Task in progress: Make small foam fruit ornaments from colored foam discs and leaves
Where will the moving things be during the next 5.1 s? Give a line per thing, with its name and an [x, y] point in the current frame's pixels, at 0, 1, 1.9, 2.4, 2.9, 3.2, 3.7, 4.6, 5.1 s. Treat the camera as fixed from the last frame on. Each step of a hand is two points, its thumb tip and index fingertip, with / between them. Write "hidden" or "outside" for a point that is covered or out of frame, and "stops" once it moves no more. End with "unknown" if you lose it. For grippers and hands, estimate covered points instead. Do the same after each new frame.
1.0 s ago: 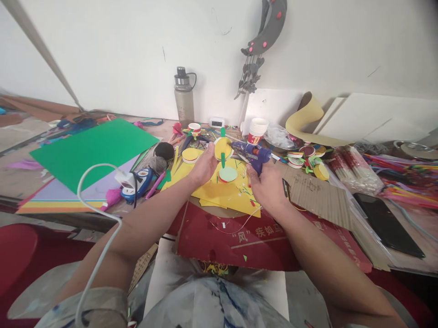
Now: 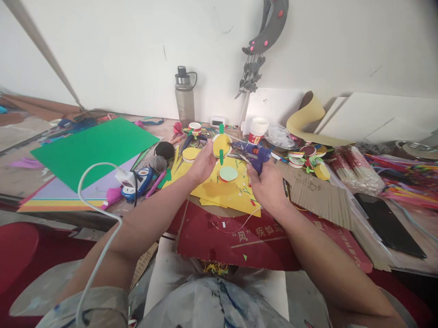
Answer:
yellow foam disc with green leaves: [222, 146] [225, 149] [219, 142] [222, 144] [224, 145] [225, 150] [226, 152] [208, 139] [211, 140]
blue hot glue gun: [255, 155] [259, 153] [247, 161] [245, 163] [246, 162] [251, 158] [256, 156] [264, 150] [321, 173]
right hand: [249, 165]/[249, 158] [251, 163]/[250, 155] [241, 170]/[242, 161] [237, 171]/[238, 161] [237, 170]/[239, 161] [242, 167]/[243, 160] [248, 165]/[248, 157] [251, 159]/[252, 155] [311, 177]/[314, 180]

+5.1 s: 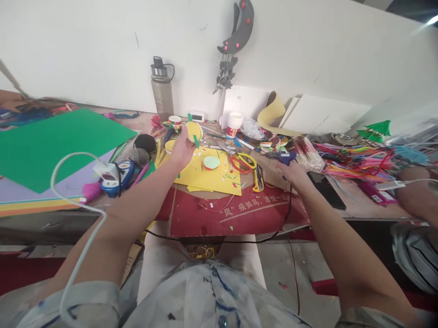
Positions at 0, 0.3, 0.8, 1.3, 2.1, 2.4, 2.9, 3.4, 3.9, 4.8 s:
yellow foam disc with green leaves: [194, 132] [196, 133] [199, 137] [200, 134] [210, 140] [210, 141] [211, 142] [212, 142] [213, 141] [209, 148]
blue hot glue gun: [283, 158] [279, 158] [284, 170] stops
light green foam disc with red rim: [211, 162] [211, 162] [210, 163] [218, 144] [217, 144] [216, 143] [217, 143] [217, 143] [218, 143] [210, 141]
left hand: [183, 122]/[195, 125] [186, 123]/[196, 123] [191, 125]/[204, 128] [193, 127]/[200, 126] [208, 139]/[216, 130] [209, 141]/[217, 131] [210, 142]/[217, 133] [211, 143]/[218, 132] [211, 141]/[219, 137] [204, 135]/[213, 135]
right hand: [277, 162]/[280, 165] [265, 161]/[270, 159] [212, 169]/[209, 160] [218, 154]/[221, 132] [218, 156]/[222, 132] [218, 155]/[221, 132] [217, 155]/[220, 132] [216, 155]/[219, 132] [217, 154]/[221, 131] [227, 142]/[226, 139]

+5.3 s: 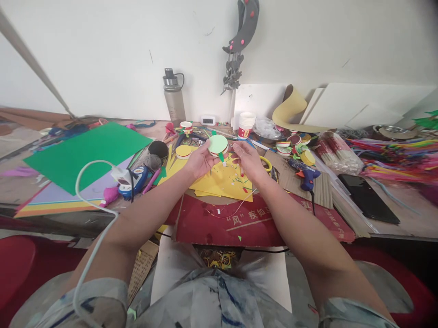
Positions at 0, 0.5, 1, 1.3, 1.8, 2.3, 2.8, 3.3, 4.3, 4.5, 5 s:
yellow foam disc with green leaves: [218, 151] [219, 155] [216, 146] [210, 144] [209, 140] [211, 143] [214, 144] [213, 145] [214, 144] [212, 144] [217, 153]
light green foam disc with red rim: [218, 144] [219, 148] [217, 139] [212, 138] [210, 134] [213, 138] [216, 140] [216, 141] [217, 140] [213, 137] [218, 145]
thin stick with red tip: hidden hidden hidden hidden hidden [238, 144] [230, 152] [227, 157] [223, 162] [246, 156] [244, 147]
left hand: [211, 139]/[221, 136] [212, 140]/[224, 140] [209, 133]/[216, 133] [204, 132]/[209, 133] [202, 128]/[209, 130] [205, 132]/[211, 136] [212, 134]/[214, 139] [215, 138]/[214, 138] [215, 141]/[214, 137] [206, 131]/[217, 134] [211, 141]/[222, 136]
right hand: [232, 142]/[231, 145] [230, 151]/[228, 147] [243, 143]/[241, 139] [250, 150]/[244, 151] [240, 170]/[237, 175] [239, 146]/[238, 142] [230, 155]/[224, 153] [229, 160]/[220, 160] [225, 166]/[214, 167] [244, 160]/[238, 156] [235, 150]/[235, 147]

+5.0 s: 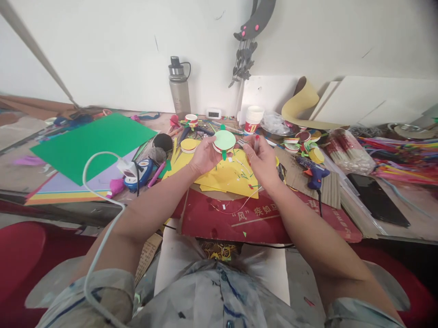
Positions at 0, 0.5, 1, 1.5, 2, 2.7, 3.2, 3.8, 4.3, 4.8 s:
yellow foam disc with green leaves: [224, 148] [226, 152] [227, 150] [229, 146] [231, 150] [221, 144] [224, 149] [221, 147] [224, 149] [227, 169]
light green foam disc with red rim: [224, 139] [227, 144] [228, 147] [230, 154] [231, 150] [219, 141] [224, 147] [221, 145] [224, 144] [226, 164]
thin stick with red tip: [252, 142] [247, 144] [247, 146] [248, 147] [248, 141] [237, 158] hidden hidden hidden hidden
left hand: [218, 135]/[229, 130] [222, 136]/[233, 134] [222, 144]/[233, 136] [226, 157]/[230, 144] [233, 149]/[231, 143] [218, 140]/[219, 139] [224, 147]/[223, 140] [219, 140]/[219, 140] [223, 140]/[221, 140] [227, 151]/[222, 156]
right hand: [243, 145]/[243, 142] [235, 149]/[237, 146] [232, 153]/[238, 147] [236, 152]/[239, 145] [249, 142]/[249, 143] [240, 165]/[238, 163] [241, 157]/[239, 158] [247, 144]/[243, 148] [239, 169]/[240, 168] [244, 163]/[246, 165]

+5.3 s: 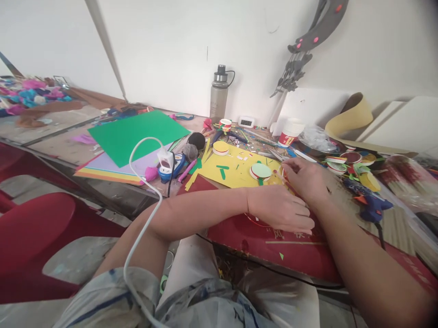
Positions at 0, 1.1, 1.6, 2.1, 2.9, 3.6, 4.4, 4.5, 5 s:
yellow foam strip: hidden hidden [206, 150] [206, 148] [269, 143] [291, 141] [297, 151] stops
left hand: [312, 236]/[295, 228] [306, 238]/[291, 230] [299, 240]/[295, 243] unknown
right hand: [284, 166]/[282, 168] [271, 155]/[268, 155] [217, 139]/[219, 138] [210, 139]/[210, 141] [275, 157]/[266, 158] [287, 150]/[286, 150] [288, 150]/[301, 144] [286, 151]/[301, 142] [292, 146]/[293, 156]

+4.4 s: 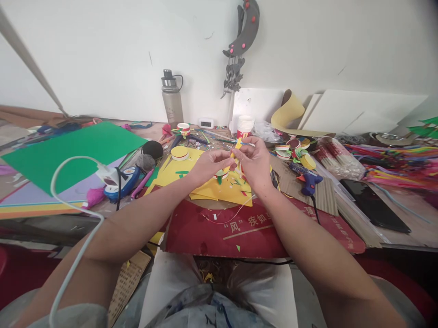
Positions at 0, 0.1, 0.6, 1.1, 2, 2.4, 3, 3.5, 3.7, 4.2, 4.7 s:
yellow foam strip: [235, 150] [235, 151] [234, 153] [234, 153] [235, 155] [236, 153] [240, 152] [240, 149] [240, 149] [241, 148] [228, 142]
left hand: [238, 159]/[234, 165] [238, 159]/[232, 166] [237, 158]/[230, 168] [238, 160]/[232, 170] [239, 166]/[233, 173] [239, 164]/[232, 169] [238, 161]/[231, 167] [235, 158]/[229, 163] [234, 157]/[229, 163] [232, 155]/[227, 162] [216, 137]/[210, 141]
right hand: [233, 149]/[243, 142] [232, 150]/[243, 141] [234, 146]/[239, 154] [236, 145]/[240, 154] [238, 142]/[239, 152] [241, 141]/[242, 151] [251, 136]/[251, 146] [255, 136]/[253, 145] [255, 136]/[253, 145] [256, 136]/[254, 144] [242, 145]/[242, 148]

